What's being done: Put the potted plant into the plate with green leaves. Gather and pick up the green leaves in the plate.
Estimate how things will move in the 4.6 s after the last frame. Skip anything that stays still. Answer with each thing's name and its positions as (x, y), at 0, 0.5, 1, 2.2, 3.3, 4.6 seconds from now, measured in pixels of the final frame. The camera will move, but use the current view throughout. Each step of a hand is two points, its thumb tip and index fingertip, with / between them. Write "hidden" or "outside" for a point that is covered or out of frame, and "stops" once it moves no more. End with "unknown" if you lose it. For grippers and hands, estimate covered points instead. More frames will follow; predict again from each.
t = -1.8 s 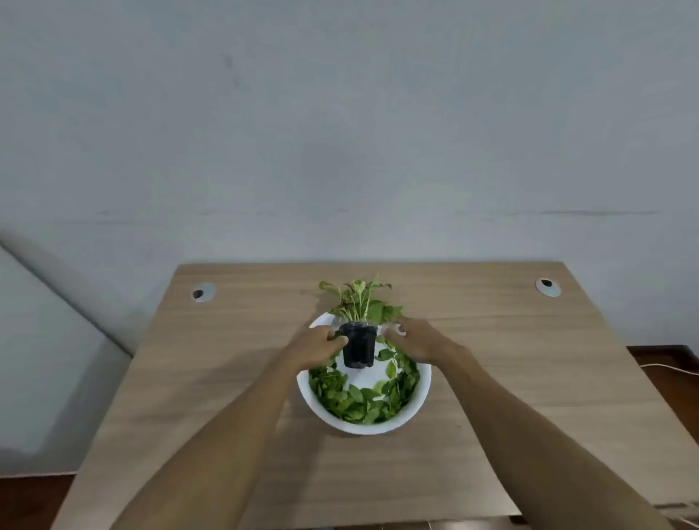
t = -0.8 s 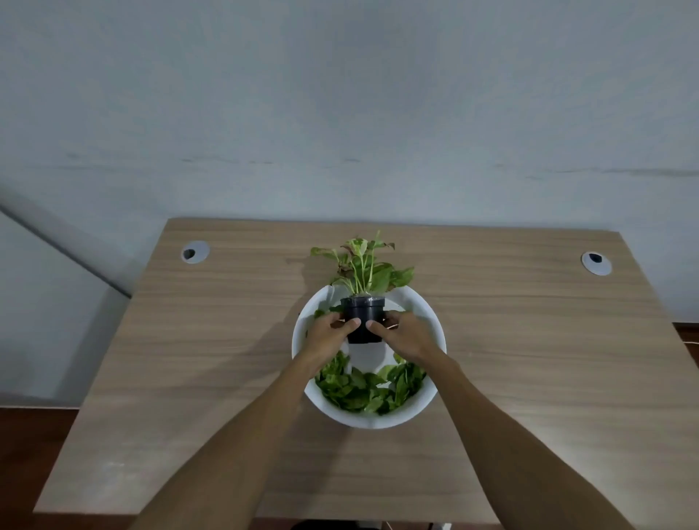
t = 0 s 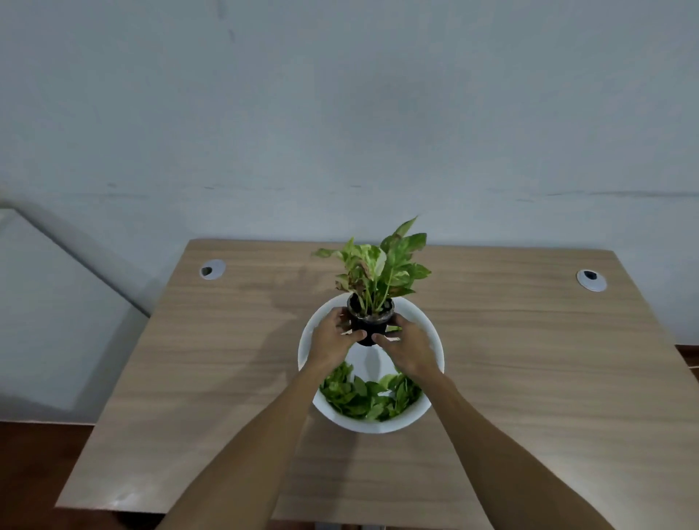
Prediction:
leafy plant in black pot: (371, 293) (366, 317) (357, 328) stops
large pile of green leaves: (368, 400) (368, 400) (368, 400) (368, 400) (368, 400) (353, 399)
left hand: (365, 335)/(356, 316) (362, 349)/(353, 326) (357, 357)/(349, 334) (324, 351)/(336, 324) (326, 366)/(330, 335) (301, 365)/(305, 367)
right hand: (372, 335)/(380, 317) (371, 351)/(377, 333) (371, 360)/(376, 345) (404, 357)/(403, 346) (403, 372)/(405, 350) (378, 395)/(383, 375)

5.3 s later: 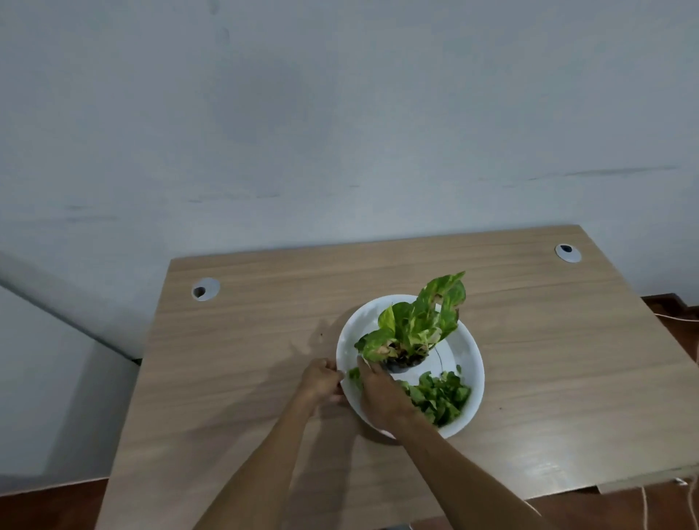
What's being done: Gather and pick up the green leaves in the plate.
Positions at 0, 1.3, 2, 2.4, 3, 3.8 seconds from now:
large pile of green leaves: (436, 397) (439, 375) (439, 375) (427, 375) (394, 374) (367, 370)
left hand: (343, 378)/(346, 379) (364, 390)/(364, 386) (352, 384)/(348, 379) (348, 380)/(347, 382) (335, 372)/(324, 373) (327, 372)/(321, 371)
right hand: (365, 385)/(363, 352) (396, 416)/(377, 378) (388, 419)/(371, 382) (366, 384)/(363, 357) (373, 395)/(365, 377) (422, 341)/(416, 316)

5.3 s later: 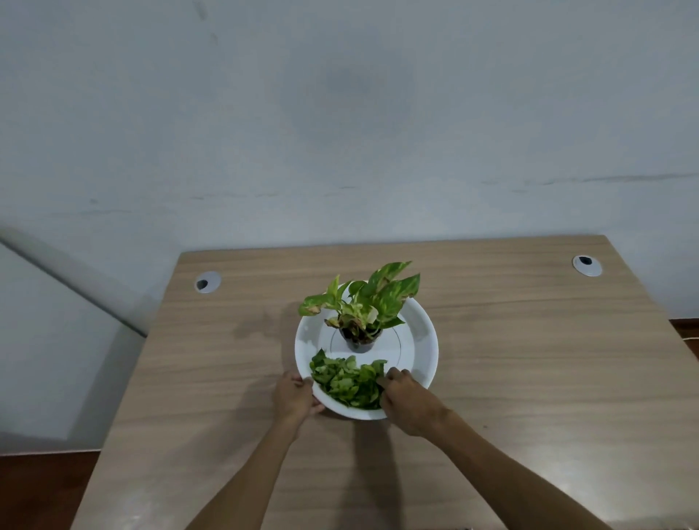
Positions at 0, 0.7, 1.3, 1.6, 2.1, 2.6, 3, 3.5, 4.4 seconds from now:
large pile of green leaves: (349, 381) (355, 388) (358, 386) (358, 388) (354, 395) (349, 398) (354, 372) (353, 366) (359, 385)
left hand: (310, 380)/(310, 381) (341, 379)/(337, 366) (333, 377)/(341, 365) (330, 386)/(342, 353) (339, 410)/(350, 375) (323, 394)/(341, 390) (332, 370)/(347, 367) (325, 368)/(327, 368) (329, 389)/(325, 396)
right hand: (389, 395)/(389, 397) (362, 397)/(362, 368) (358, 394)/(373, 362) (361, 414)/(378, 361) (356, 412)/(359, 380) (365, 401)/(361, 400) (365, 380)/(356, 370) (381, 376)/(375, 369) (396, 392)/(389, 384)

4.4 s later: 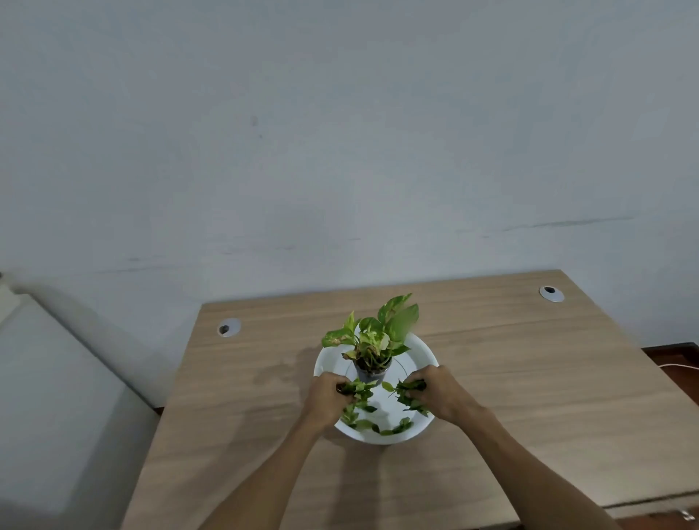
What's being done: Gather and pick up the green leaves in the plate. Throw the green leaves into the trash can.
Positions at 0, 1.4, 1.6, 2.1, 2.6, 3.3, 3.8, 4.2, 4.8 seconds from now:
large pile of green leaves: (379, 393) (101, 487) outside outside outside outside outside outside hidden
left hand: (353, 399)/(352, 403) (96, 493)/(94, 485) outside/(20, 529) outside outside outside outside outside outside
right hand: (411, 395)/(404, 390) (172, 461)/(172, 450) (92, 498)/(89, 493) outside outside outside outside outside outside/(23, 425)

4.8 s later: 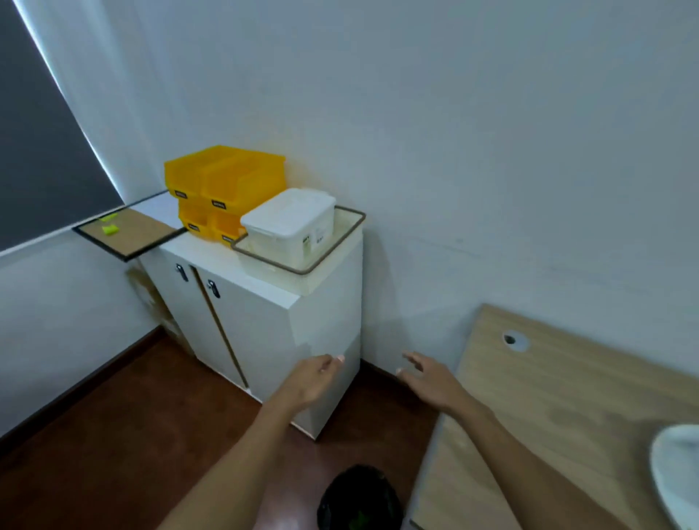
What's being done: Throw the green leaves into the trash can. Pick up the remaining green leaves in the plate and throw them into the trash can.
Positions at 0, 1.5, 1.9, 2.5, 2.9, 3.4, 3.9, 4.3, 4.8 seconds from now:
left hand: (342, 358)/(336, 377) outside outside (685, 529)/outside (688, 527)/(688, 527) (682, 525)/(681, 523) (685, 525)/(682, 520) (683, 525)/(682, 522) (683, 524)/(673, 519)
right hand: (396, 369)/(402, 351) outside outside outside outside outside outside outside outside

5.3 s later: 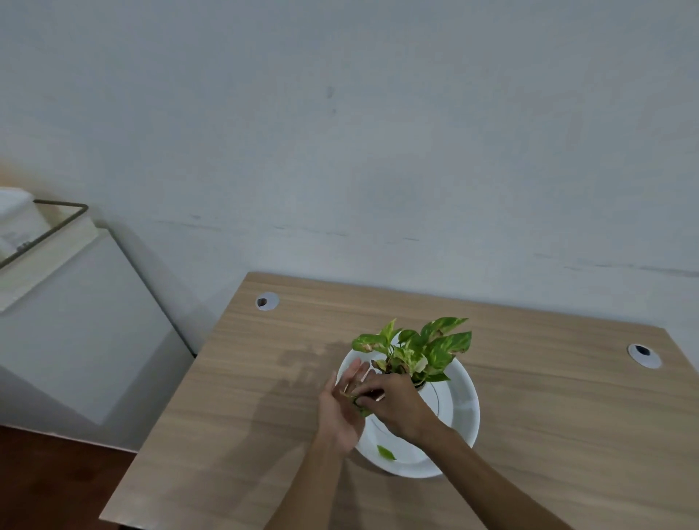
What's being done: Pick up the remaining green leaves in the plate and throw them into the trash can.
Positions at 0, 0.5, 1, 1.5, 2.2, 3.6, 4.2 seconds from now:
small bunch of green leaves: (362, 407) (339, 407) (345, 416) (340, 424) (342, 430) (323, 442) (331, 436)
left hand: (340, 375)/(364, 365) (344, 387)/(359, 375) (339, 399)/(360, 392) (331, 404)/(353, 394) (335, 411)/(357, 401) (316, 424)/(340, 414) (323, 419)/(346, 409)
right hand: (360, 402)/(350, 397) (358, 398)/(332, 383) (371, 400)/(348, 395) (396, 430)/(382, 420) (402, 459)/(404, 464) (396, 448)/(390, 444) (389, 445)/(388, 452)

